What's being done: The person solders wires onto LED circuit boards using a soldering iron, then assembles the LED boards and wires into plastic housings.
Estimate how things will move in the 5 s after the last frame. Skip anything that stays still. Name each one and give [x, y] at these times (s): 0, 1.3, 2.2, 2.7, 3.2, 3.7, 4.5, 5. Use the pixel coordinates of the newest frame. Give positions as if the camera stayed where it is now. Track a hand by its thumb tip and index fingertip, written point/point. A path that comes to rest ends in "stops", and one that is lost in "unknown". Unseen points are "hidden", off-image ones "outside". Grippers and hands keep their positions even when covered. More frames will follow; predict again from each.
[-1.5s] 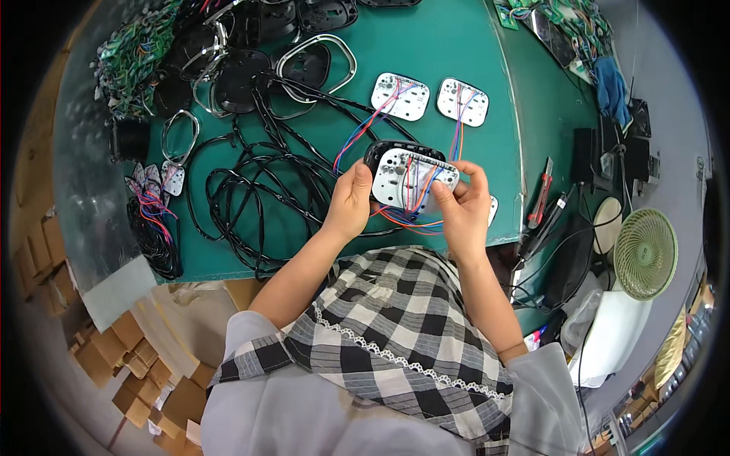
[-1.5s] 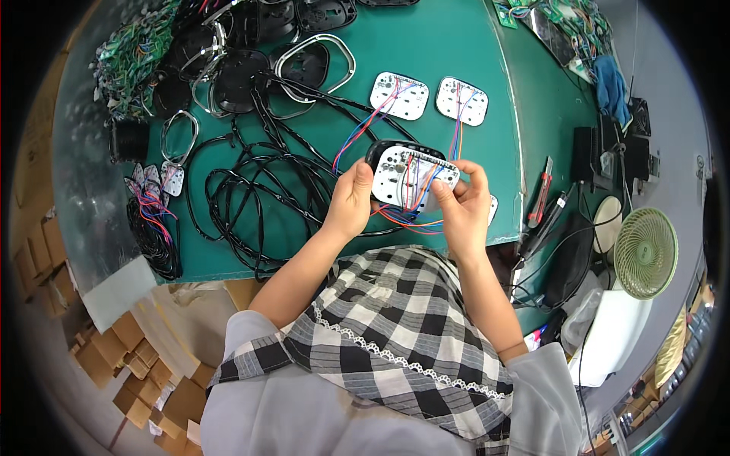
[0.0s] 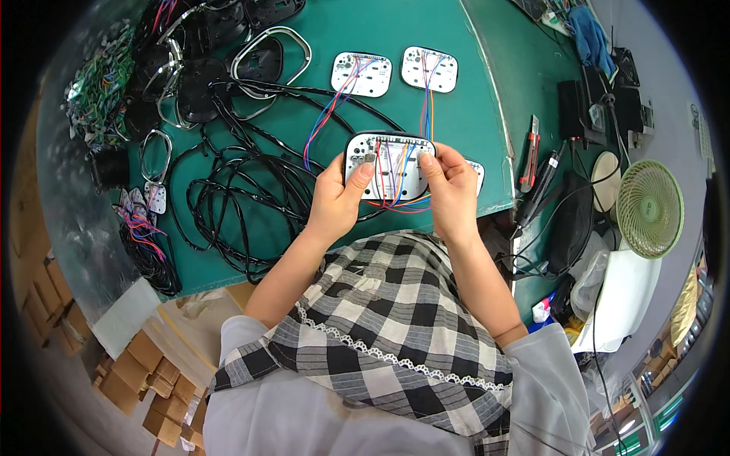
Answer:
white LED circuit board with colored wires: [390, 168] [377, 140] [366, 137] stops
black plastic housing: [390, 166] [377, 140] [366, 137] stops
black-handled soldering iron: [610, 108] [610, 108] [625, 146] [550, 169] [520, 188] [514, 195] [509, 199] [515, 207]
left hand: [370, 163]/[375, 157] [376, 150]/[381, 130] [468, 194]/[476, 171] [455, 184]/[464, 174] [463, 192]/[471, 177] [461, 193]/[466, 179] stops
right hand: [419, 158]/[419, 142] [400, 144]/[405, 117] [630, 149]/[627, 147] [563, 180]/[554, 165] [531, 192]/[527, 185] [521, 196]/[522, 194] [515, 197]/[517, 197] [520, 205]/[522, 203]

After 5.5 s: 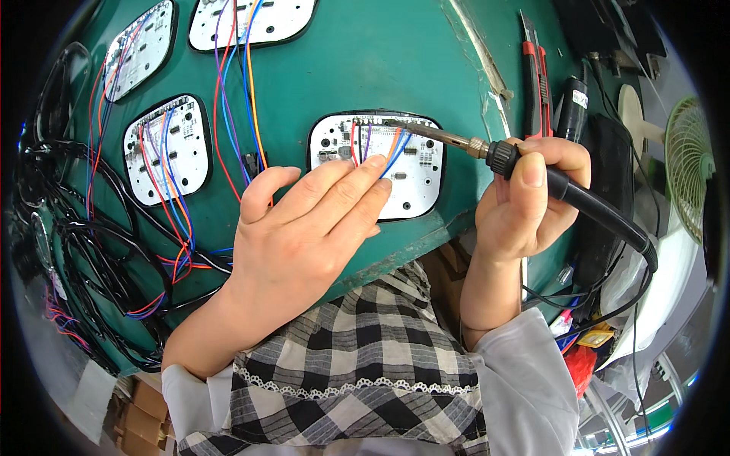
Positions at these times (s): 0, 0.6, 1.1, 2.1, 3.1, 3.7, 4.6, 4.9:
wired white LED board in black housing: [375, 165] [373, 163] [371, 166] [370, 177] [366, 187] [364, 189] [368, 192] [362, 191]
black-handled soldering iron: [504, 158] [493, 152] [489, 156] [479, 215] [472, 253] [462, 262] [467, 174] [457, 163]
left hand: [364, 223]/[373, 192] [337, 215]/[361, 203] [335, 198]/[351, 184] [338, 202]/[349, 197] [333, 211]/[348, 202] [334, 214]/[349, 201] [349, 242]/[354, 214] [342, 244]/[347, 220]
right hand: [532, 160]/[537, 146] [514, 147]/[522, 140] [509, 152]/[522, 143] [500, 217]/[510, 199] [491, 260]/[496, 240] [476, 271]/[490, 252] [512, 174]/[509, 149] [480, 159]/[485, 134]

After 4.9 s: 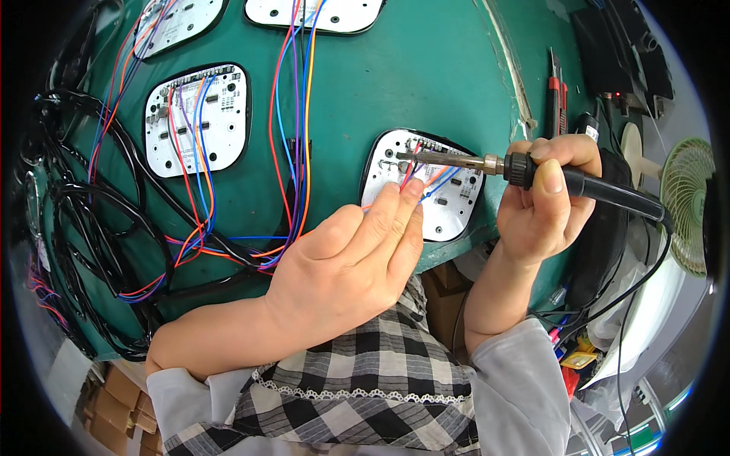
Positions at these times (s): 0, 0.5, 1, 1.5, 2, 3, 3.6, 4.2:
wired white LED board in black housing: [422, 185] [418, 187] [417, 186] [422, 184] [412, 203] stops
black-handled soldering iron: [520, 170] [487, 181] [479, 186] [485, 185] [590, 163] [181, 97] [140, 120] [134, 126]
left hand: [390, 235]/[398, 212] [388, 234]/[398, 215] [389, 233]/[399, 215] [388, 231]/[401, 212] [232, 290]/[239, 252] [117, 158]/[124, 143] [119, 158]/[125, 143] [124, 158]/[126, 147]
right hand: [544, 168]/[541, 150] [510, 181]/[515, 162] [501, 193]/[510, 174] [515, 190]/[519, 173] [665, 174]/[629, 130] [178, 61]/[209, 54] [133, 101]/[156, 88] [122, 116]/[153, 100]

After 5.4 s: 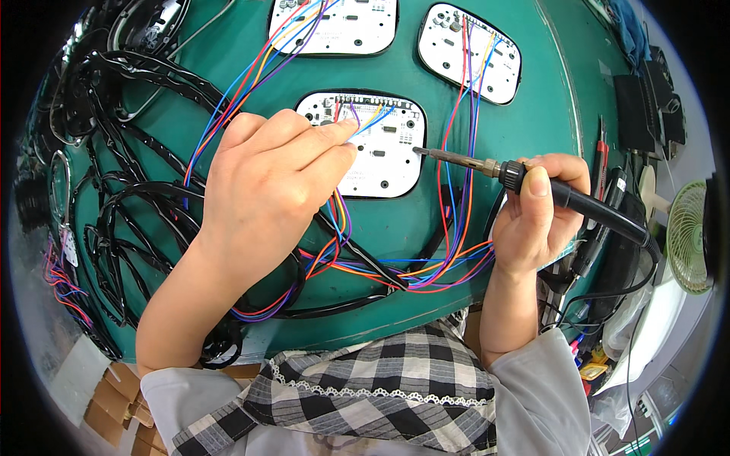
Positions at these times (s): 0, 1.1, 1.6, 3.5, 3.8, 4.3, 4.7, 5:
black-handled soldering iron: [513, 177] [446, 211] [437, 216] [452, 102] [449, 103] [379, 86] [350, 94] [342, 99]
left hand: [318, 163]/[340, 152] [304, 176]/[330, 159] [304, 177]/[330, 160] [323, 202]/[323, 156] [315, 197]/[319, 156] [295, 191]/[322, 151] [294, 194]/[321, 151] [294, 197]/[322, 151]
right hand: [533, 175]/[537, 162] [464, 216]/[471, 196] [448, 212]/[464, 203] [470, 82]/[477, 87] [465, 85]/[474, 90] [394, 62]/[405, 63] [362, 69]/[375, 68] [354, 79]/[369, 75]

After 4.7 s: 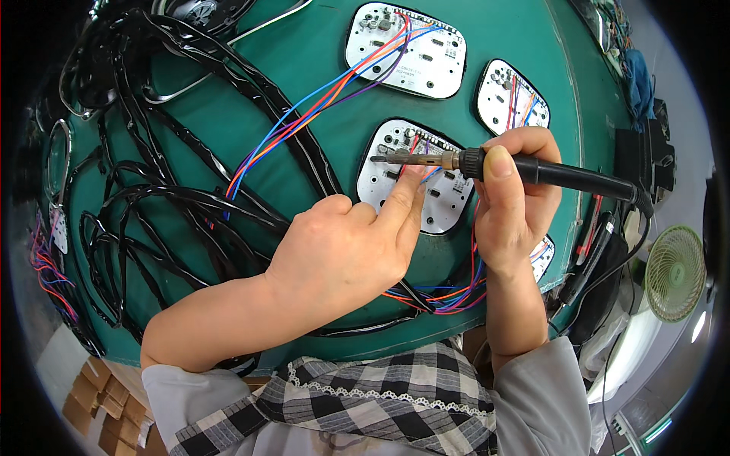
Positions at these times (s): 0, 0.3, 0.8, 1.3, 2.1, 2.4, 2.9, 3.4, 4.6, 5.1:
white LED circuit board with colored wires: [415, 176] [414, 176] [412, 175] [407, 208] [415, 210] stops
black plastic housing: [415, 176] [414, 176] [412, 175] [407, 208] [415, 210] stops
wired white LED board in black housing: [405, 50] [405, 50] [405, 50] [405, 50] [388, 98] stops
black-handled soldering iron: [472, 163] [466, 166] [460, 167] [570, 166] [607, 159] [556, 144] [498, 146] [493, 150] [497, 114] [495, 115]
left hand: [371, 224]/[404, 188] [370, 226]/[404, 188] [366, 225]/[399, 190] [372, 272]/[407, 234] [401, 130]/[425, 106] [368, 98]/[390, 88] [358, 103]/[372, 95] [364, 107]/[376, 98] [360, 108]/[367, 98] [362, 109]/[369, 100]
right hand: [492, 150]/[494, 147] [484, 155]/[490, 152] [474, 157]/[484, 153] [600, 160]/[590, 157] [630, 158]/[620, 154] [574, 137]/[571, 137] [514, 136]/[518, 134] [504, 144]/[514, 141] [512, 103]/[517, 108] [511, 106]/[514, 108]

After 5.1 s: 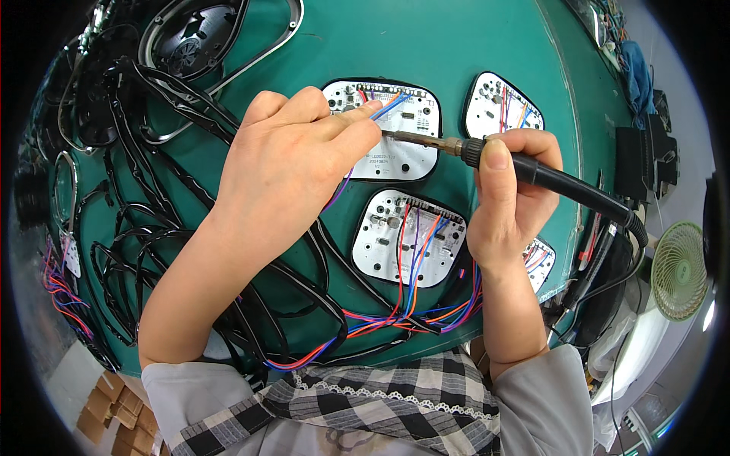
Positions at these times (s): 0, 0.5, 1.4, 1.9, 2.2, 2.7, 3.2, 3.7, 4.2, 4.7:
wired white LED board in black housing: [380, 130] [385, 125] [385, 124] [372, 126] [368, 120] [374, 119] [378, 117] [483, 125] [520, 162] [506, 140]
black-handled soldering iron: [474, 153] [534, 160] [522, 156] [485, 86] [475, 85] [477, 85] [481, 81] [620, 139] [648, 197] [630, 143]
left hand: [345, 153]/[351, 145] [349, 146]/[358, 139] [351, 145]/[357, 142] [333, 160]/[350, 144] [331, 155]/[346, 140] [341, 156]/[354, 139] [357, 171]/[351, 140] [439, 172]/[479, 144] [474, 197]/[512, 173] [460, 176]/[499, 150]
right hand: [490, 143]/[494, 142] [556, 150]/[556, 153] [540, 148]/[541, 150] [504, 68]/[504, 74] [499, 64]/[498, 73] [501, 64]/[499, 74] [494, 66]/[501, 73] [624, 128]/[618, 131] [657, 198]/[648, 191] [638, 131]/[625, 134]

